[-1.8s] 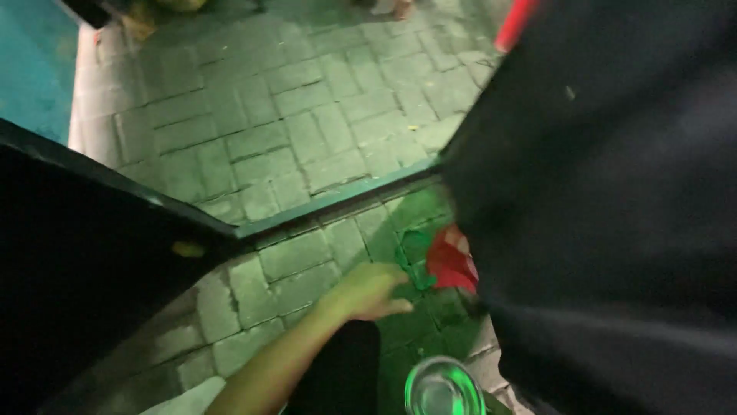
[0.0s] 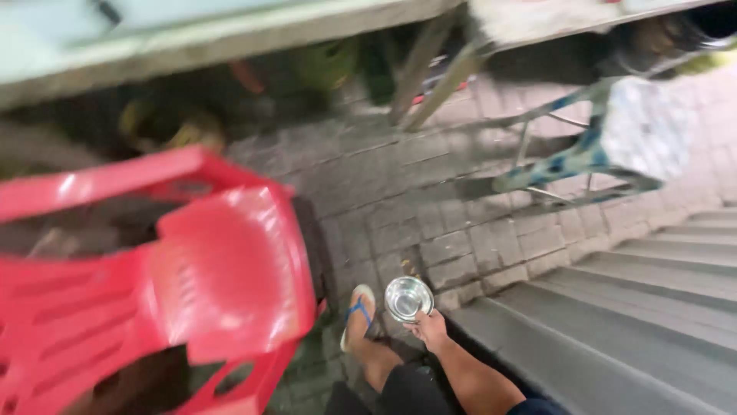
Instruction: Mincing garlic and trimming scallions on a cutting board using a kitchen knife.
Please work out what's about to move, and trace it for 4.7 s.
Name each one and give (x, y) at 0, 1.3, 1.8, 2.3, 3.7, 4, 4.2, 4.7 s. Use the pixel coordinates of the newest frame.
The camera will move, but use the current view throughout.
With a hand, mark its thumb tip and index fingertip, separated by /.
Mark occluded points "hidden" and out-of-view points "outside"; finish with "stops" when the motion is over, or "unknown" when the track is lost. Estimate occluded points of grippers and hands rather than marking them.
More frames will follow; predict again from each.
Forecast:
small steel bowl: (408, 299) outside outside outside outside stops
right hand: (416, 315)/(413, 311) outside outside outside outside outside outside outside

